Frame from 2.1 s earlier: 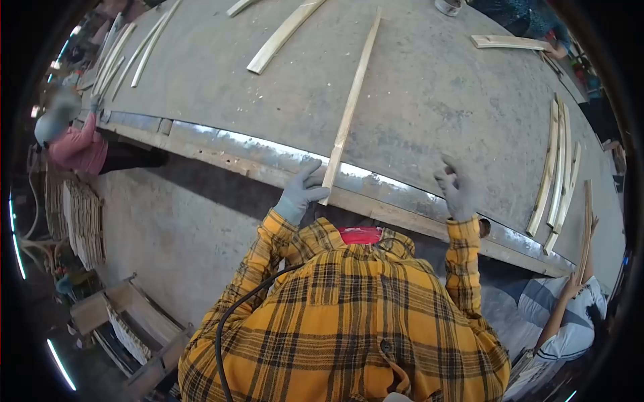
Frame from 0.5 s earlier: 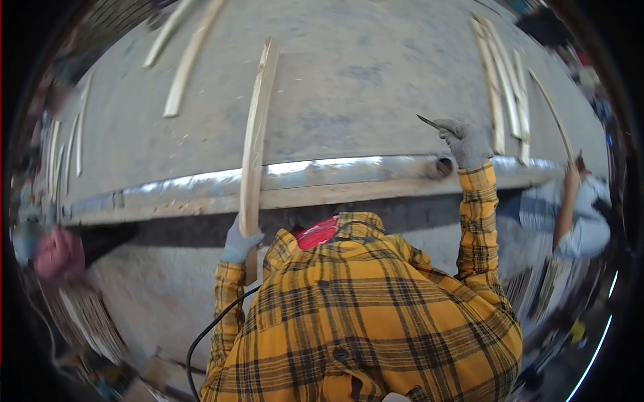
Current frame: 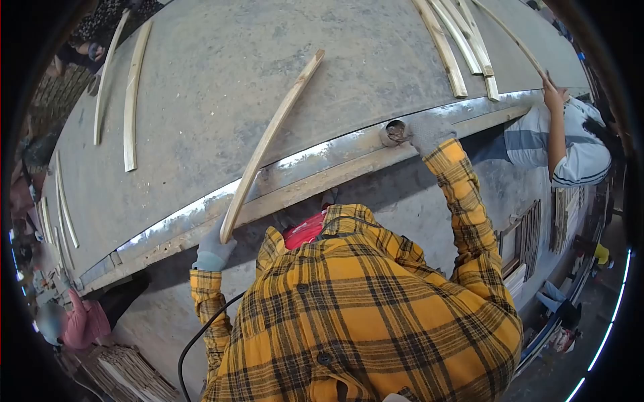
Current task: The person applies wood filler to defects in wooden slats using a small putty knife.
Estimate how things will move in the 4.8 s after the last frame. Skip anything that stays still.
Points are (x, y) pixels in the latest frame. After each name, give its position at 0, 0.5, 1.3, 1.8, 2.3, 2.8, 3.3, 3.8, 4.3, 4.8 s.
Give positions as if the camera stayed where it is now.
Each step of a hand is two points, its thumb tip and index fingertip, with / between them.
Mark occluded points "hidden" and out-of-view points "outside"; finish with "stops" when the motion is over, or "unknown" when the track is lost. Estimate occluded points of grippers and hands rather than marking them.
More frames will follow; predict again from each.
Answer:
small putty knife: (370, 114) (379, 138) (297, 94) (294, 94) (294, 98) (292, 91) (295, 93) (289, 107) (301, 134) hidden
curved wooden slat: (268, 141) (261, 143) (247, 161) (246, 160) (246, 158) (247, 159) (248, 161) (252, 162) (253, 169) (327, 88)
left hand: (233, 242)/(224, 212) (229, 249)/(218, 216) (219, 269)/(207, 235) (213, 266)/(205, 231) (217, 269)/(209, 236) (212, 265)/(206, 232) (211, 264)/(207, 229) (222, 260)/(209, 231) (234, 252)/(209, 235) (322, 126)/(309, 111)
right hand: (415, 138)/(413, 134) (397, 141)/(395, 138) (316, 103)/(302, 93) (315, 103)/(299, 91) (315, 108)/(307, 100) (315, 104)/(296, 90) (318, 105)/(299, 93) (312, 115)/(294, 102) (308, 144)/(304, 135) (320, 161)/(329, 137)

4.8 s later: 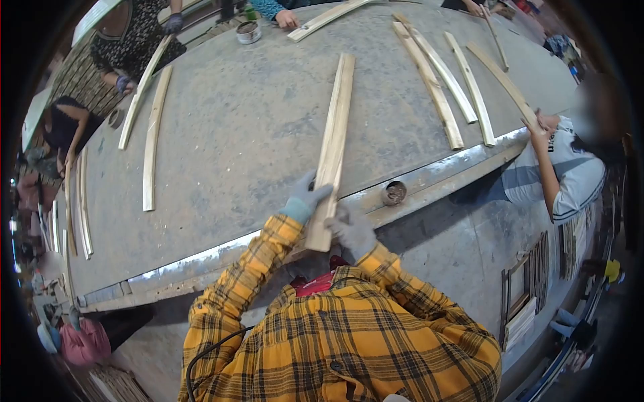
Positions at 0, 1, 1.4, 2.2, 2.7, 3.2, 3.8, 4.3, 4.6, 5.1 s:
small putty knife: hidden hidden (285, 183) (220, 210) (223, 203) (216, 216) (195, 199) (206, 203) (212, 231) (309, 168)
curved wooden slat: (333, 151) (405, 81) stops
curved wooden slat: (153, 136) (149, 135) (194, 218) (205, 241) (200, 257) (199, 256) (208, 269) (200, 257) (198, 238) (284, 185)
left hand: (328, 189)/(317, 174) (161, 192)/(147, 188) (227, 298)/(201, 281) (238, 325)/(213, 309) (223, 328)/(237, 323) (222, 320)/(235, 312) (226, 341)/(244, 334) (225, 319)/(234, 315) (233, 290)/(234, 296) (244, 277)/(259, 272)
right hand: (325, 222)/(334, 200) (429, 160)/(427, 149) (299, 189)/(296, 181) (224, 206)/(216, 204) (232, 204)/(229, 202) (224, 218)/(222, 217) (207, 197)/(196, 194) (214, 211)/(215, 211) (217, 244)/(220, 241) (304, 199)/(303, 203)

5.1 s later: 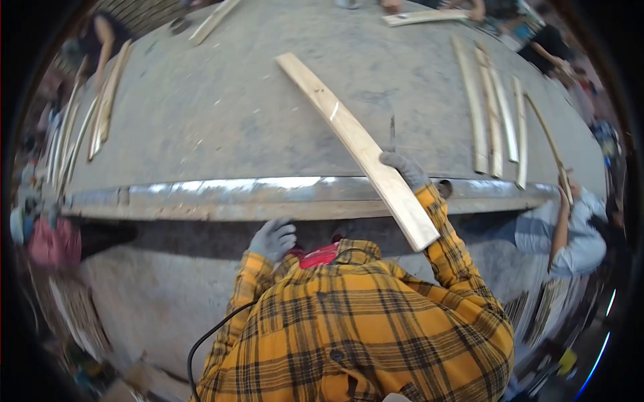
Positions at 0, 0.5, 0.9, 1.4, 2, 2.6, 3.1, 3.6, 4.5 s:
small putty knife: (392, 133) (487, 130) (479, 117) (469, 162) (446, 224) (407, 207) (302, 205) (149, 223) (116, 116)
curved wooden slat: (354, 141) (467, 125) (453, 99) stops
left hand: (271, 218)/(288, 219) (272, 207)/(286, 208) (282, 207)/(295, 208) (346, 170)/(354, 177) (407, 194)/(405, 190) (385, 196)/(379, 190) (303, 235)/(301, 226) (150, 285)/(150, 280) (80, 154)/(75, 148)
right hand: (380, 158)/(371, 163) (478, 139)/(474, 141) (477, 123)/(477, 126) (449, 223)/(444, 226) (449, 228)/(442, 227) (419, 218)/(409, 213) (312, 213)/(309, 211) (155, 228)/(157, 224) (114, 125)/(119, 119)

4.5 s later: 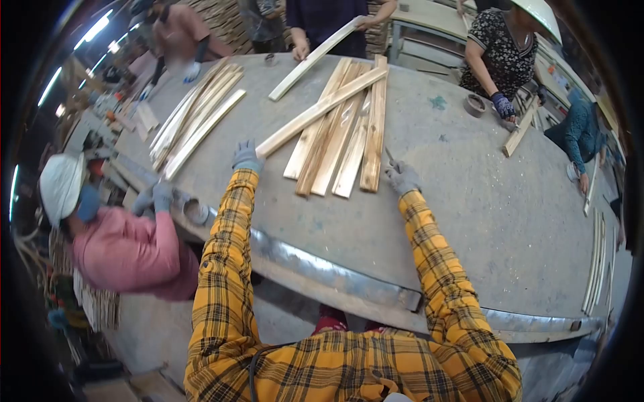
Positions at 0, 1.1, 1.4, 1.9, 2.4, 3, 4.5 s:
small putty knife: (391, 160) hidden hidden hidden hidden hidden outside
bundle of wooden slats: (339, 126) (352, 140) (407, 217) (506, 347) (549, 279) (556, 226) (556, 226)
left hand: (265, 159)/(253, 141) (350, 169)/(342, 168) (410, 268)/(406, 254) (494, 383)/(496, 367) (550, 315)/(545, 304) (541, 268)/(522, 255) outside
right hand: (385, 172)/(391, 166) (369, 168)/(361, 174) (432, 265)/(424, 258) (502, 393)/(508, 381) (560, 308)/(552, 301) (560, 306)/(558, 298) outside

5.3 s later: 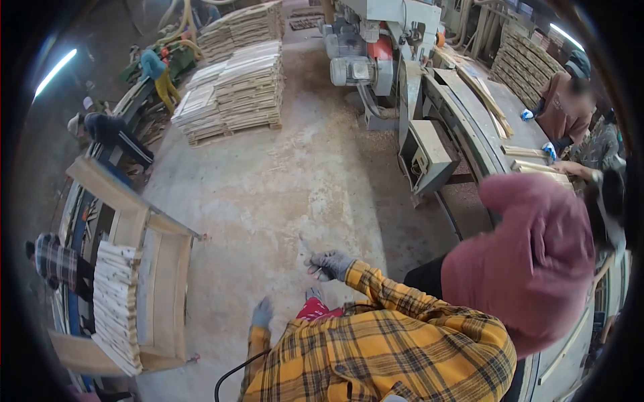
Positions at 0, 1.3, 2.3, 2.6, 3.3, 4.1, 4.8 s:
small putty knife: (306, 247) (288, 105) (297, 125) (286, 168) (256, 205) (266, 195) (270, 189)
left hand: (271, 302)/(271, 299) (292, 106)/(296, 110) (300, 127)/(299, 130) (289, 170)/(287, 173) (256, 207)/(258, 210) (264, 198)/(266, 201) (271, 192)/(271, 196)
right hand: (315, 258)/(309, 262) (407, 48)/(407, 48) (353, 121)/(354, 124) (386, 175)/(389, 179) (420, 180)/(426, 173) (420, 178)/(426, 172) (391, 185)/(399, 185)

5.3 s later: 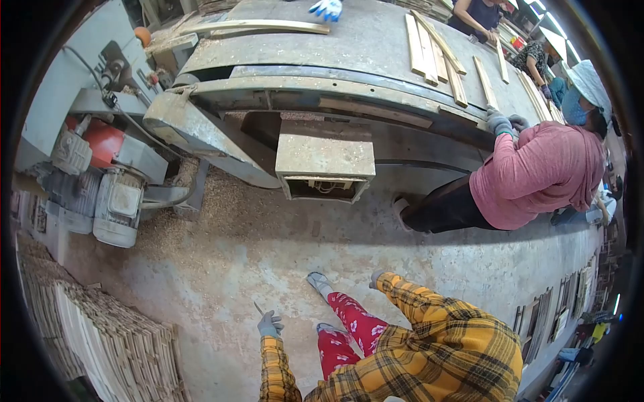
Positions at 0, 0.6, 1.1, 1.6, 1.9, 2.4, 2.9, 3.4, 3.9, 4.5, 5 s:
small putty knife: (260, 310) (297, 290) (498, 274) (564, 243) (578, 243) (587, 199) (586, 188) (584, 173) (581, 175) (582, 170) (587, 164)
knotty wooden slat: hidden hidden hidden hidden (563, 140) (563, 140) (564, 138) (573, 157) (574, 159) (578, 164) (581, 159)
left hand: (269, 313)/(273, 312) (304, 300)/(296, 304) (499, 279)/(488, 283) (564, 245)/(559, 249) (578, 238)/(573, 240) (582, 197)/(580, 198) (569, 159)/(568, 153) (578, 177)/(576, 170) (579, 181)/(577, 173) (585, 180)/(582, 177) (577, 170)/(577, 165)
right hand: (370, 286)/(376, 282) (407, 335)/(407, 335) (489, 318)/(484, 324) (566, 243)/(561, 242) (577, 240)/(576, 239) (588, 201)/(586, 201) (587, 189)/(585, 188) (585, 177)/(584, 173) (582, 174)/(581, 173) (584, 173)/(581, 173) (586, 166)/(585, 166)

